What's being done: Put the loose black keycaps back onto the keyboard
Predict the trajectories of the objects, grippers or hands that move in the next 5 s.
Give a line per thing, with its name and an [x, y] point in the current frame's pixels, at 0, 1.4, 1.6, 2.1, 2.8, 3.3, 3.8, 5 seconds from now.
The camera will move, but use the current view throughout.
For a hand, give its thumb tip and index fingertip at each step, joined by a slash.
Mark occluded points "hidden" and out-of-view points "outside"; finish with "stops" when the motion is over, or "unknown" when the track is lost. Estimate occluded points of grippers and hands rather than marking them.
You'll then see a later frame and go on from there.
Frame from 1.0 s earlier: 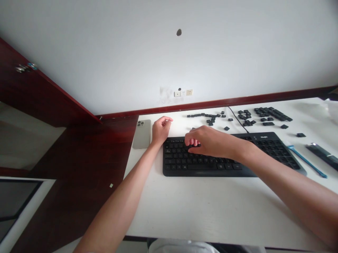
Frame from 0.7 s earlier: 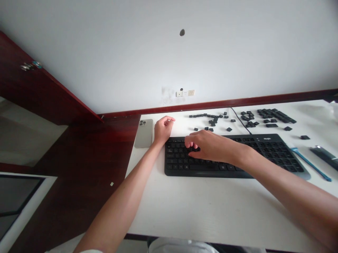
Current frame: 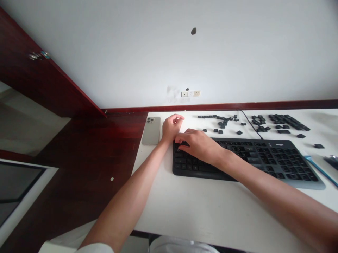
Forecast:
right hand: [182, 146]/[177, 144] [181, 144]/[179, 149] [179, 144]/[178, 150] [180, 145]/[176, 147] [180, 145]/[179, 150] [179, 151]/[179, 154] [188, 142]/[182, 144] [205, 131]/[203, 128]

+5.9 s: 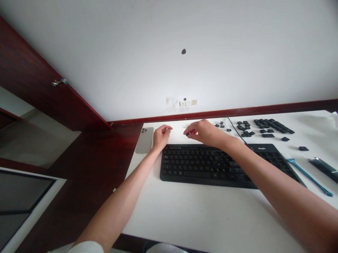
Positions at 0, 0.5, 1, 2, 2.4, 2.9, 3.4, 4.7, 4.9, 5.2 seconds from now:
small black keycap: [187, 134] [189, 148] [190, 147] [183, 148] [183, 149] [183, 148] [184, 146] hidden hidden [183, 148]
right hand: [190, 135]/[184, 135] [192, 149]/[189, 150] [193, 148]/[189, 150] [186, 148]/[183, 151] [186, 148]/[183, 150] [185, 148]/[183, 151] [186, 147]/[183, 147] [187, 150]/[187, 154] [189, 149]/[185, 153] [194, 139]/[189, 138]

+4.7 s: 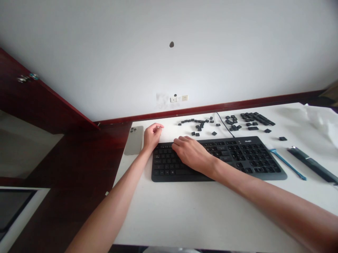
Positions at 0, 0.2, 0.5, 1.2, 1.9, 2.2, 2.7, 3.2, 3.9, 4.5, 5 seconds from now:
small black keycap: [180, 124] [180, 124] [180, 124] [180, 124] [179, 151] [188, 147] [181, 150] [180, 145] stops
right hand: [178, 148]/[178, 153] [180, 147]/[176, 151] [185, 136]/[179, 136] [179, 126]/[175, 124] [184, 151]/[180, 155] [188, 147]/[190, 149] [186, 151]/[182, 152] [183, 146]/[179, 147] [183, 147]/[184, 153] [183, 149]/[182, 153] [187, 126]/[183, 123]

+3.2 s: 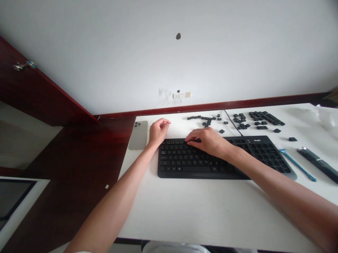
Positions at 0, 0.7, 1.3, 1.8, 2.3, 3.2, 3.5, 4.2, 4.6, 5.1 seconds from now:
small black keycap: [189, 118] [189, 118] [189, 118] [189, 118] [189, 118] [190, 141] [193, 140] [200, 135] stops
left hand: [167, 125]/[171, 125] [167, 125]/[171, 125] [167, 125]/[171, 125] [167, 125]/[170, 125] [167, 124]/[170, 125] [167, 125]/[171, 125] [167, 125]/[171, 125] [192, 141]/[193, 142] [192, 142]/[193, 144] [192, 142]/[193, 145]
right hand: [190, 142]/[186, 143] [191, 143]/[191, 150] [191, 145]/[189, 150] [194, 122]/[190, 119] [189, 120]/[188, 118] [192, 143]/[190, 141] [195, 143]/[192, 141] [204, 133]/[201, 138] stops

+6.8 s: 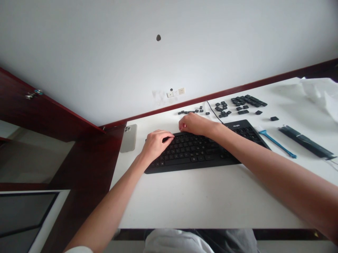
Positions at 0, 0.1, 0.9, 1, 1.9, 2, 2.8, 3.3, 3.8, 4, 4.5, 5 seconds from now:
small black keycap: [181, 130] [181, 130] [181, 129] [181, 129] [181, 129] [181, 129] [181, 129] [182, 126] [180, 128] [182, 126] [180, 134] [176, 137]
left hand: [172, 138]/[175, 139] [173, 138]/[176, 139] [173, 137]/[175, 139] [173, 138]/[175, 139] [160, 139]/[175, 139] [160, 139]/[174, 139] [166, 139]/[174, 141] [167, 139]/[178, 137] [159, 133]/[169, 130] [155, 128]/[162, 125] stops
right hand: [185, 127]/[183, 132] [184, 127]/[183, 132] [184, 127]/[182, 131] [184, 127]/[182, 131] [184, 127]/[183, 131] [184, 127]/[183, 131] [183, 127]/[183, 131] [184, 124]/[183, 127] [183, 127]/[177, 130] [184, 124]/[179, 127] [182, 134]/[180, 135] [179, 138]/[176, 138]

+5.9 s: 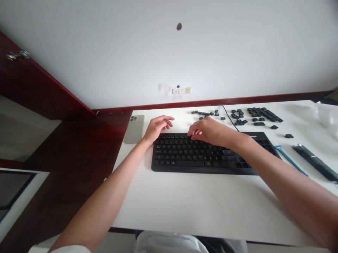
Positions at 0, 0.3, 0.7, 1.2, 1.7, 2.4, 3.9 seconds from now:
right hand: [193, 137]/[189, 139] [194, 136]/[190, 138] [193, 135]/[189, 138] [193, 136]/[189, 138] [192, 137]/[191, 137] [208, 112]/[208, 114] [193, 112]/[192, 110]

